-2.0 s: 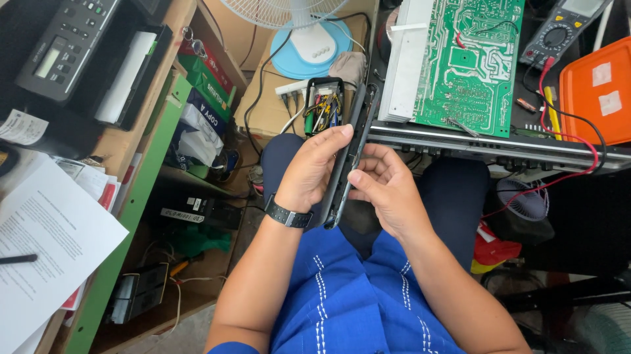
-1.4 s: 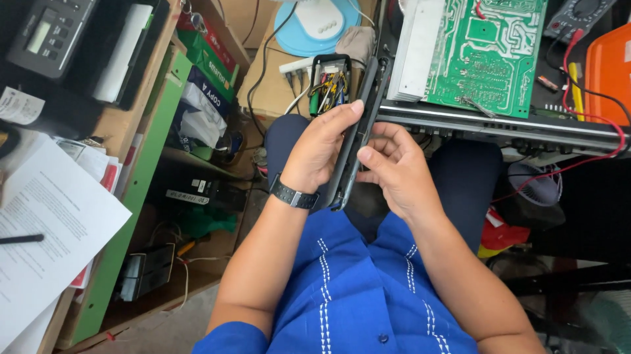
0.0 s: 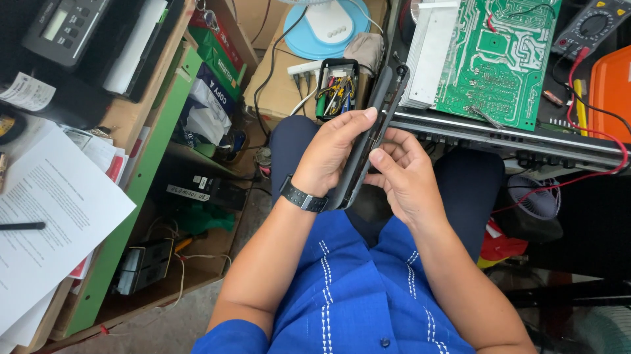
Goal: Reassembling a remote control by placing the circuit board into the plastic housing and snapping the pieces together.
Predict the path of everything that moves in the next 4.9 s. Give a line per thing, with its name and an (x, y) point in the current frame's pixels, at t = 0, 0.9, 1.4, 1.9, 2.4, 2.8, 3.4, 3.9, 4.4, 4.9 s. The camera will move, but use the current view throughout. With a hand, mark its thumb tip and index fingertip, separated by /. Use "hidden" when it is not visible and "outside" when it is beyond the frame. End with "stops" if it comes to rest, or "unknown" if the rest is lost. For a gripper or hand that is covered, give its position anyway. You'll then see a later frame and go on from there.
black remote front cover with buttons: (375, 138) (376, 140) (372, 141) (372, 143) (367, 145) (374, 151) (386, 177) (334, 147) (328, 141) (329, 141)
black remote back housing: (361, 138) (363, 140) (364, 141) (366, 142) (360, 145) (366, 154) (380, 179) (332, 150) (322, 145) (322, 146)
left hand: (373, 113)/(374, 115) (373, 114)/(375, 116) (378, 115)/(377, 116) (386, 119)/(383, 114) (385, 133)/(381, 110) (378, 172)/(388, 142) (391, 194)/(406, 183) (313, 112)/(349, 109) (298, 116)/(330, 102) (300, 116)/(330, 102)
right hand: (372, 151)/(378, 132) (372, 154)/(382, 133) (370, 156)/(383, 131) (366, 157)/(387, 124) (358, 164)/(377, 128) (438, 124)/(426, 105) (419, 152)/(394, 145) (377, 147)/(379, 128) (341, 178)/(347, 152) (343, 175)/(353, 149)

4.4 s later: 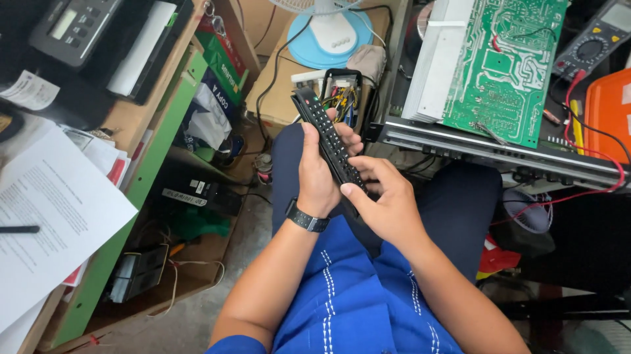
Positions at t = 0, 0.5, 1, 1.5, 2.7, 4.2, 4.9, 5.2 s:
black remote front cover with buttons: (332, 149) (331, 151) (340, 147) (335, 150) (334, 147) (352, 143) (426, 121) (548, 49)
black remote back housing: (326, 153) (326, 155) (329, 150) (328, 154) (326, 152) (335, 160) (340, 168) (360, 178)
narrow green remote circuit board: hidden hidden (336, 147) hidden (332, 149) (342, 160) (340, 166) (361, 179)
left hand: (304, 124)/(335, 112) (305, 124)/(335, 112) (310, 119)/(338, 114) (310, 119)/(336, 113) (325, 122)/(336, 113) (335, 127)/(351, 120) (344, 136)/(365, 122) (364, 147)/(388, 137)
right hand: (344, 187)/(351, 161) (347, 184)/(357, 158) (362, 169)/(361, 149) (350, 177)/(359, 154) (350, 183)/(353, 162) (363, 171)/(363, 142) (415, 152)/(417, 129) (517, 85)/(540, 65)

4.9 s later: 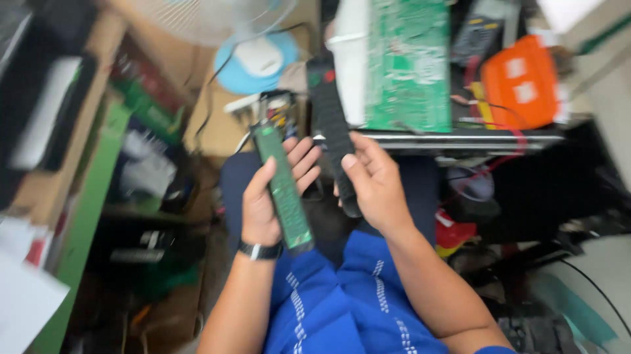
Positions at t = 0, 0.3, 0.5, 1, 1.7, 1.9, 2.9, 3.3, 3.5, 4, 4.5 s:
black remote front cover with buttons: (334, 135) (423, 50) (410, 55) (397, 91) stops
black remote back housing: (283, 189) (305, 194) (316, 200) (299, 171) (296, 170) (290, 170) (297, 171) (306, 169) (302, 169) (288, 173) (301, 190)
narrow green remote circuit board: (283, 187) (306, 194) (316, 200) (300, 171) (298, 169) (298, 169) hidden hidden hidden (291, 169) (307, 188)
left hand: (278, 158)/(297, 140) (300, 164)/(323, 149) (313, 171)/(333, 153) (276, 138)/(308, 125) (292, 152)/(301, 130) (274, 156)/(291, 133) (280, 145)/(293, 133) (292, 155)/(290, 141) (321, 162)/(288, 135) (300, 167)/(294, 132) (314, 177)/(324, 171)
right hand: (348, 158)/(345, 136) (421, 79)/(435, 59) (413, 75)/(420, 55) (340, 187)/(336, 177) (317, 208)/(310, 175) (320, 207)/(308, 185) (321, 196)/(309, 183) (326, 193)/(315, 178) (322, 196)/(314, 184) (309, 197)/(307, 174) (314, 157)/(308, 141)

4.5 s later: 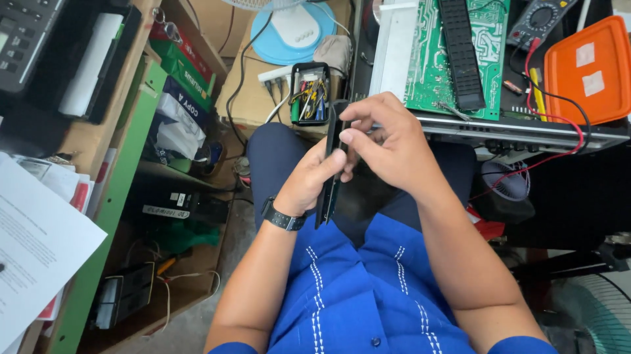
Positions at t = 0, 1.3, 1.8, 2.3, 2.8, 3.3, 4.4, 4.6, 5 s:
black remote back housing: (330, 164) (303, 152) (302, 144) (303, 142) (310, 146) (313, 146) (304, 143) stops
narrow green remote circuit board: (337, 162) (310, 147) (315, 140) stops
left hand: (345, 153)/(356, 147) (305, 117)/(312, 119) (300, 114)/(313, 113) (267, 111)/(310, 108) (276, 108)/(316, 111) (282, 107)/(320, 116) (273, 111)/(311, 111) (272, 115)/(313, 113) (276, 117)/(311, 108)
right hand: (349, 131)/(345, 113) (337, 168)/(333, 153) (325, 171)/(328, 145) (324, 168)/(326, 145) (323, 168)/(328, 145) (323, 169)/(329, 148) (323, 174)/(328, 149) (322, 177)/(327, 144) (323, 181)/(329, 141)

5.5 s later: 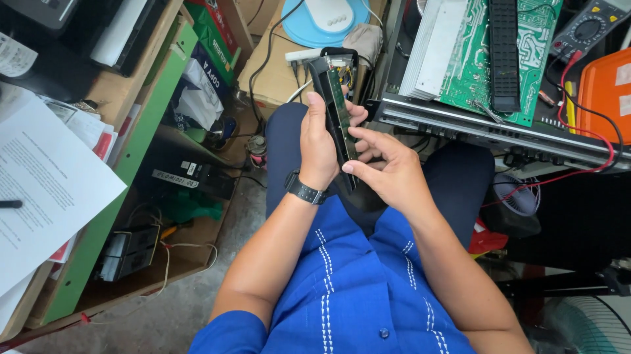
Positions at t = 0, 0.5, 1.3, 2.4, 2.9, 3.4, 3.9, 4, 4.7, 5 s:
black remote front cover with buttons: (504, 51) (504, 51) (504, 51) (539, 16) (513, 35) (350, 133) (358, 128) (358, 128) (346, 142) (348, 142)
black remote back housing: (333, 125) (333, 125) (326, 128) (358, 143) (354, 143) (327, 153) (317, 149) (317, 148) stops
narrow green remote circuit board: (342, 124) (340, 124) (328, 126) (360, 142) (356, 142) (328, 152) (319, 149) (321, 148) stops
left hand: (309, 96)/(345, 91) (308, 96)/(344, 89) (334, 103)/(337, 84) (363, 113)/(370, 105) (367, 113)/(369, 97) (333, 121)/(339, 113) (299, 112)/(332, 106) (306, 113)/(332, 103) (329, 119)/(331, 103) (318, 108)/(334, 104)
right hand: (345, 165)/(353, 131) (344, 168)/(350, 134) (347, 166)/(345, 156) (486, 74)/(522, 53) (473, 110)/(505, 81) (349, 169)/(353, 138) (381, 146)/(360, 135) (385, 141)/(356, 137) (340, 175)/(346, 137) (338, 173)/(348, 136)

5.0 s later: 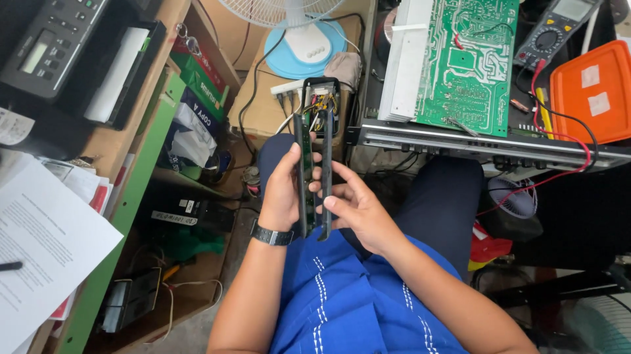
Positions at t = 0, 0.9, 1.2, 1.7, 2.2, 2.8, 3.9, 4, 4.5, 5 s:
black remote front cover with buttons: (326, 175) (322, 181) (322, 180) (320, 180) (315, 178) (310, 180) (326, 207) (325, 206) (320, 206) (322, 197)
black remote back housing: (303, 175) (306, 183) (308, 183) (309, 182) (311, 178) (308, 181) (327, 209) (327, 208) (323, 208) (328, 198)
left hand: (299, 143)/(315, 135) (306, 150)/(318, 164) (309, 150)/(316, 168) (309, 146)/(315, 164) (307, 146)/(316, 160) (324, 154)/(322, 147) (338, 211)/(352, 198) (339, 206)/(355, 202) (336, 215)/(350, 215) (339, 220)/(336, 217)
right hand: (326, 201)/(332, 164) (327, 199)/(333, 161) (326, 199)/(333, 159) (322, 200)/(330, 157) (315, 202)/(327, 163) (310, 212)/(322, 168) (330, 164)/(321, 157) (336, 162)/(324, 156) (341, 176)/(318, 162) (337, 193)/(315, 180)

